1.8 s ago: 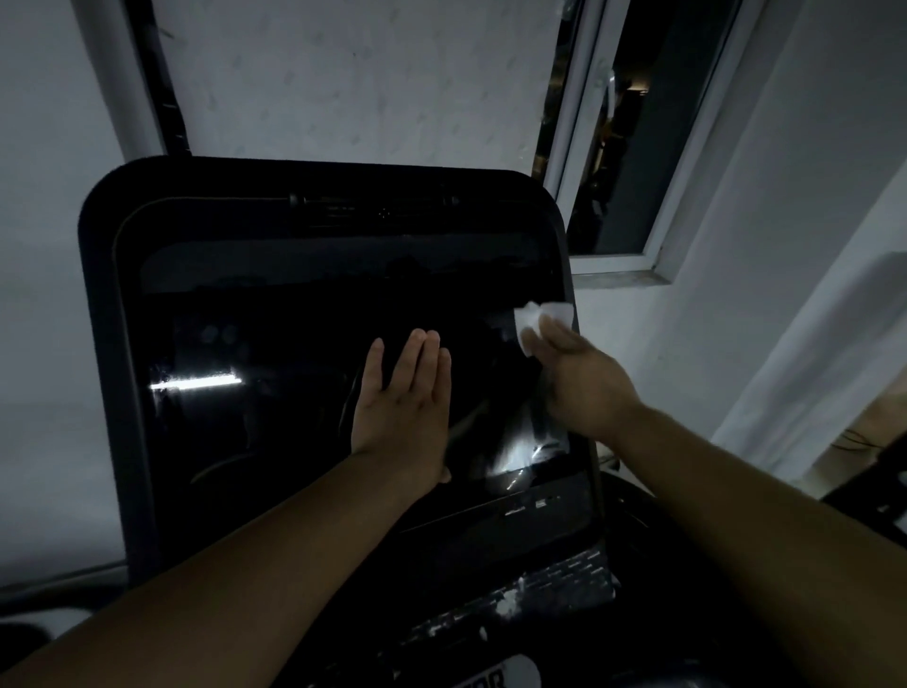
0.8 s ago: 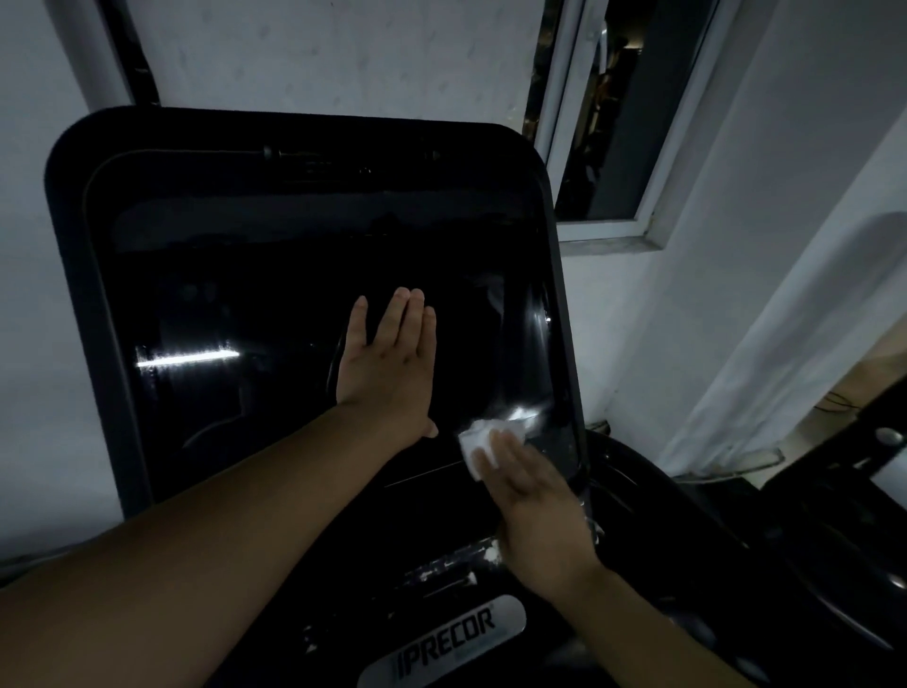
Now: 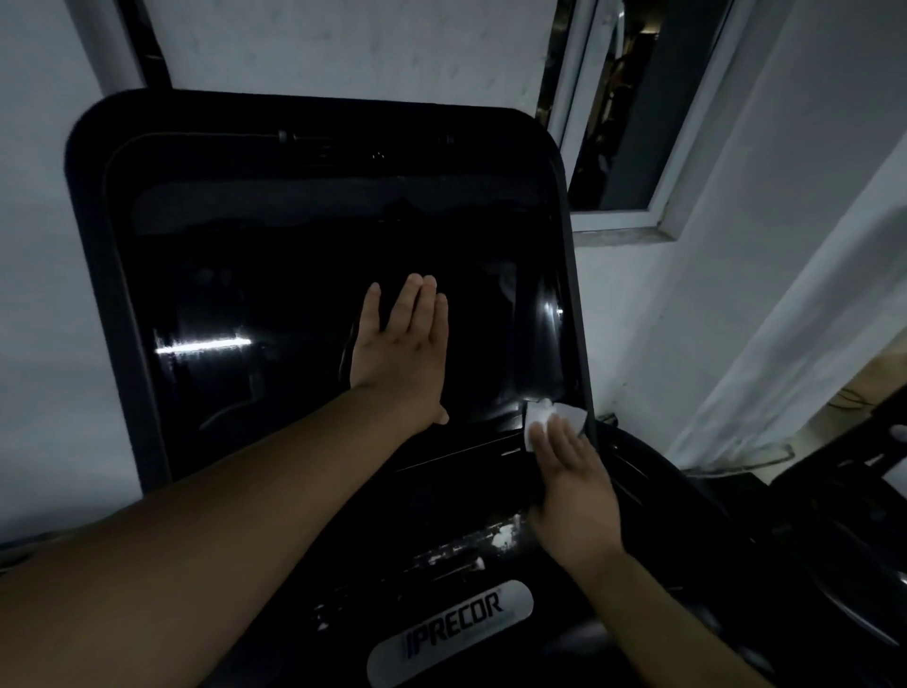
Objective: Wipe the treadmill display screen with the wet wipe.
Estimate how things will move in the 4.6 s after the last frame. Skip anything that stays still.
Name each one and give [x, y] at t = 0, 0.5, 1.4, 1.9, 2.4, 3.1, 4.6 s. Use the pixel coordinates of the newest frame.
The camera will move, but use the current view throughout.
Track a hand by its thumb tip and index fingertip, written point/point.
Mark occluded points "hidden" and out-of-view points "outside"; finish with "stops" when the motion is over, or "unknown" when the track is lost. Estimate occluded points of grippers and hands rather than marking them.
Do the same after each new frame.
white wet wipe: [553, 423] [519, 435] [306, 500] [198, 370] [178, 257] [291, 230] [367, 281]
left hand: [447, 412]/[435, 285] [390, 445]/[374, 313] [192, 580]/[179, 415] [188, 597]/[146, 422] [189, 603]/[149, 422] [267, 384]/[198, 231] [289, 338]/[221, 191]
right hand: [537, 498]/[544, 430] [512, 504]/[508, 442] [320, 560]/[302, 516] [225, 444]/[188, 393] [198, 332]/[163, 277] [285, 293]/[290, 254] [381, 311]/[374, 286]

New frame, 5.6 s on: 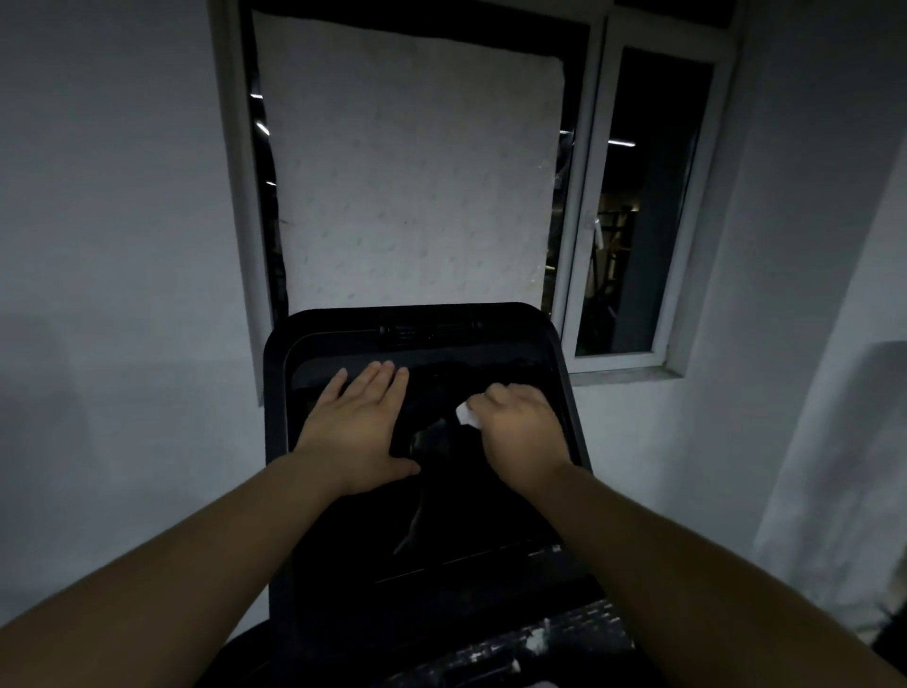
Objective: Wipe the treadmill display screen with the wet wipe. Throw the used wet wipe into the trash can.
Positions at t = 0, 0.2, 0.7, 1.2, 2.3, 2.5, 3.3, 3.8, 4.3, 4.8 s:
white wet wipe: [468, 414] [482, 412] [547, 430] [600, 522] outside outside hidden hidden hidden hidden
left hand: [425, 460]/[404, 357] [423, 463]/[401, 357] [440, 505]/[400, 392] [492, 646]/[429, 487] outside unknown
right hand: [493, 427]/[484, 425] [516, 437]/[502, 427] [590, 460]/[575, 442] [653, 554]/[636, 540] outside outside unknown

